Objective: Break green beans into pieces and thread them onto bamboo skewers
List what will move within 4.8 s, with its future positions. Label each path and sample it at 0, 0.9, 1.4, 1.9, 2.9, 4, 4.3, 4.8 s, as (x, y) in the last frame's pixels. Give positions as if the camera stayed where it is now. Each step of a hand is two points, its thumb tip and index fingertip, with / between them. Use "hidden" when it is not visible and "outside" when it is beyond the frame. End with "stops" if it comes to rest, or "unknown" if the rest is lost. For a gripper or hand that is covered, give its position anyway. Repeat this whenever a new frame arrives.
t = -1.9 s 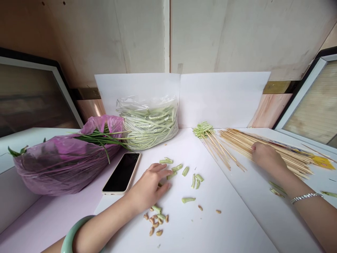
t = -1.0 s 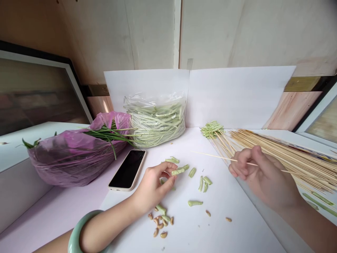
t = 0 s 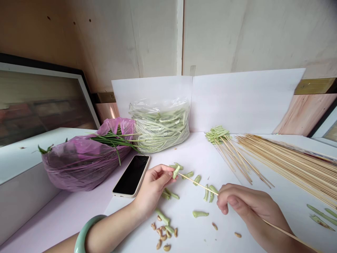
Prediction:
bamboo skewer: (243, 208) (248, 206) (252, 205) (249, 210) (262, 195) (258, 204) (255, 206) (254, 208)
thick green bean piece: (176, 171) (179, 175) (180, 177) (189, 191) (205, 178) (202, 183) (199, 185) (198, 184)
green bean piece: (188, 175) (188, 175) (188, 175) (188, 175) (184, 173) (180, 177) (181, 175) (179, 173)
left hand: (177, 171)/(176, 171) (180, 179)/(176, 171) (182, 183)/(179, 173) (190, 197)/(188, 184) (188, 200)/(190, 182) (183, 185)/(180, 176) (186, 186)/(180, 177) (184, 183)/(180, 174)
right hand: (225, 194)/(228, 215) (228, 187)/(224, 212) (230, 186)/(223, 210) (220, 190)/(214, 213) (223, 172)/(228, 195) (230, 182)/(236, 209) (228, 186)/(234, 214) (228, 188)/(232, 214)

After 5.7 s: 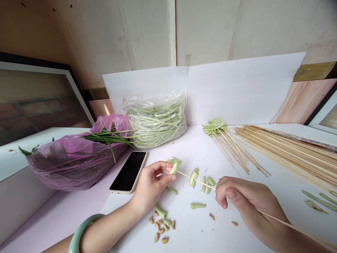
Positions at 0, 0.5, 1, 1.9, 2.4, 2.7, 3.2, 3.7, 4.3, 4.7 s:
bamboo skewer: (249, 206) (248, 207) (243, 210) (252, 204) (249, 206) (245, 207) (244, 208) (244, 208) (246, 207) (250, 209)
green bean piece: (174, 167) (174, 169) (178, 173) (190, 174) (189, 175) (186, 177) (186, 178) (186, 178) (186, 179) (188, 181)
slender green bean piece: hidden hidden hidden hidden (172, 167) (173, 167) (172, 168) (172, 169) (174, 173) (175, 177)
left hand: (178, 177)/(175, 168) (179, 180)/(174, 170) (183, 185)/(179, 174) (171, 180)/(174, 177) (176, 170)/(172, 163) (177, 170)/(175, 165) (177, 170)/(174, 167) (177, 171)/(174, 168) (179, 174)/(176, 169) (180, 178)/(177, 171)
right hand: (224, 186)/(226, 210) (226, 187)/(227, 212) (221, 195)/(223, 216) (219, 178)/(222, 201) (223, 182)/(224, 206) (218, 187)/(222, 210) (220, 188)/(221, 210) (220, 189)/(221, 211) (219, 191)/(221, 212) (225, 192)/(222, 213)

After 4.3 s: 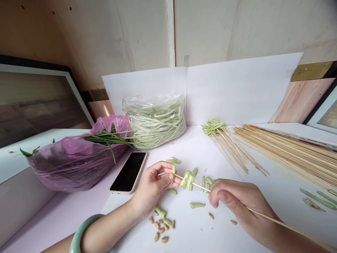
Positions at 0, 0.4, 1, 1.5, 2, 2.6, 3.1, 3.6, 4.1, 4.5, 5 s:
bamboo skewer: (244, 206) (248, 207) (249, 207) (249, 211) (257, 189) (249, 195) (241, 203) (240, 204) (242, 204) (247, 205) (252, 196)
thick green bean piece: (190, 182) (193, 184) (193, 187) (189, 191) (200, 171) (197, 175) (192, 181) (192, 182) (192, 183) (191, 186) (199, 173)
green bean piece: (185, 179) (187, 181) (187, 184) (183, 188) (195, 169) (191, 173) (186, 179) (186, 179) (186, 180) (185, 184) (194, 170)
slender green bean piece: (174, 173) (175, 176) (176, 181) (178, 186) (191, 168) (186, 172) (181, 177) (181, 178) (181, 179) (180, 182) (189, 169)
thin green bean piece: (173, 190) (173, 190) (173, 190) (173, 190) (173, 190) (169, 165) (170, 171) (170, 171) (173, 175) (177, 182) (185, 168)
left hand: (178, 174)/(176, 169) (179, 178)/(177, 171) (180, 182)/(177, 175) (184, 190)/(180, 182) (165, 185)/(177, 179) (173, 169)/(170, 169) (175, 170)/(172, 171) (175, 170)/(172, 171) (178, 174)/(175, 173) (183, 183)/(178, 181) (164, 180)/(169, 179)
right hand: (218, 190)/(219, 211) (223, 191)/(221, 212) (225, 193)/(221, 214) (219, 196)/(214, 217) (232, 166)/(227, 193) (232, 175)/(226, 201) (233, 200)/(224, 213) (231, 202)/(225, 214) (232, 200)/(223, 212) (227, 196)/(220, 213) (233, 177)/(225, 198)

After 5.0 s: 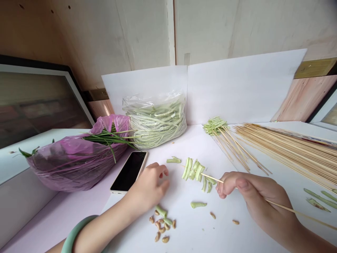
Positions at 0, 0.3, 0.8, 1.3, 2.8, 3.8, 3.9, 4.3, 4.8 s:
bamboo skewer: (255, 196) (254, 196) (257, 189) (265, 156) (263, 153) (263, 150) (264, 151) (258, 160) (249, 162)
thick green bean piece: (200, 173) (199, 172) (203, 162) (208, 163) (204, 168) (208, 169) (208, 169) (204, 174) (200, 172)
green bean piece: (194, 170) (194, 169) (199, 160) (204, 163) (201, 169) (205, 170) (204, 170) (199, 176) (195, 173)
slender green bean piece: (189, 169) (189, 169) (194, 158) (201, 165) (198, 169) (203, 171) (202, 171) (195, 177) (190, 175)
thin green bean piece: (186, 168) (186, 168) (191, 157) (199, 165) (197, 170) (201, 171) (201, 171) (193, 178) (187, 176)
short green bean piece: (195, 172) (195, 172) (195, 172) (195, 172) (195, 172) (195, 172) (195, 172) (195, 172) (176, 180)
left hand: (164, 180)/(169, 179) (157, 189)/(163, 189) (195, 237)/(202, 198) (195, 233)/(199, 195) (195, 235)/(197, 197) (196, 236)/(198, 197) (195, 233)/(198, 197) (184, 186)/(183, 183) (181, 176)/(179, 176)
right hand: (235, 177)/(226, 199) (234, 176)/(226, 197) (235, 167)/(227, 189) (230, 157)/(224, 169) (222, 160)/(220, 174) (224, 160)/(223, 174) (225, 159)/(224, 175) (231, 161)/(227, 183) (232, 161)/(228, 178)

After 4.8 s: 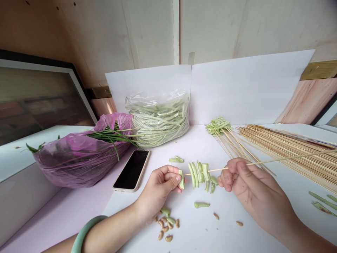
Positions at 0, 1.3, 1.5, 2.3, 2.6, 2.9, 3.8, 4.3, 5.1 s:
bamboo skewer: (258, 163) (256, 170) (256, 173) (253, 171) (253, 170) (253, 171) (253, 174) (245, 167) (225, 173)
thick green bean piece: (205, 171) (203, 174) (203, 175) (199, 175) (198, 176) (197, 175) (196, 178) (194, 172) (179, 164)
green bean piece: (200, 172) (198, 174) (198, 175) (193, 175) (193, 176) (192, 175) (191, 177) (189, 172) (174, 164)
slender green bean piece: (195, 174) (193, 176) (192, 177) (188, 176) (187, 177) (186, 177) (186, 179) (184, 173) (171, 163)
thin green bean piece: (192, 175) (189, 176) (189, 177) (185, 176) (184, 177) (183, 177) (182, 179) (181, 173) (168, 162)
short green bean piece: (181, 179) (181, 178) (181, 178) (179, 178) (180, 178) (179, 177) (179, 179) (178, 174) (165, 161)
left hand: (187, 175)/(183, 176) (186, 174)/(183, 178) (187, 176)/(183, 179) (185, 175)/(181, 179) (186, 176)/(181, 180) (186, 176)/(182, 180) (188, 177)/(183, 181) (184, 172)/(180, 176) (172, 160)/(171, 163)
right hand: (239, 161)/(235, 178) (242, 167)/(233, 185) (240, 169)/(232, 187) (229, 167)/(222, 178) (229, 169)/(222, 181) (227, 171)/(220, 182) (225, 172)/(217, 184) (233, 159)/(217, 160) unknown

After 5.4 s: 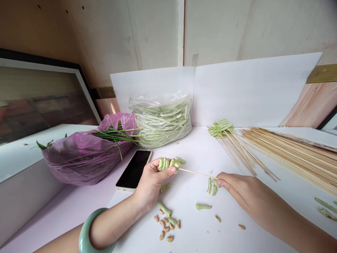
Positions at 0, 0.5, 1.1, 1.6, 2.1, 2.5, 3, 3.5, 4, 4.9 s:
bamboo skewer: (221, 180) (218, 185) (222, 182) (219, 182) (216, 187) (214, 189) (209, 192) (210, 190) (209, 190) (233, 163)
thick green bean piece: (177, 166) (179, 169) (182, 165) (182, 165) (180, 169) (180, 169) (184, 176) (184, 173) (182, 173) (205, 145)
green bean piece: (172, 164) (175, 165) (178, 163) (177, 163) (176, 166) (175, 167) (179, 172) (179, 169) (177, 169) (201, 143)
slender green bean piece: (167, 164) (165, 164) (170, 157) (169, 159) (168, 162) (168, 162) (175, 170) (174, 168) (173, 167) (197, 141)
thin green bean piece: (164, 164) (161, 163) (167, 156) (166, 157) (166, 159) (166, 161) (172, 167) (171, 166) (169, 167) (194, 140)
short green bean piece: (161, 164) (158, 162) (163, 157) (163, 156) (164, 157) (164, 158) (170, 164) (168, 165) (166, 165) (191, 139)
left hand: (179, 168)/(173, 168) (181, 170)/(175, 165) (173, 159)/(174, 163) (168, 156)/(172, 163) (167, 155)/(171, 162) (167, 157)/(170, 162) (174, 162)/(178, 171) (184, 173)/(179, 167) (183, 172)/(179, 169) (183, 176)/(183, 158)
right hand: (218, 184)/(224, 199) (215, 186)/(224, 204) (217, 182)/(229, 198) (218, 181)/(230, 197) (218, 191)/(200, 185) (218, 192)/(199, 186) (211, 193)/(194, 186) (211, 192)/(194, 186) (212, 192)/(195, 186) (236, 168)/(217, 162)

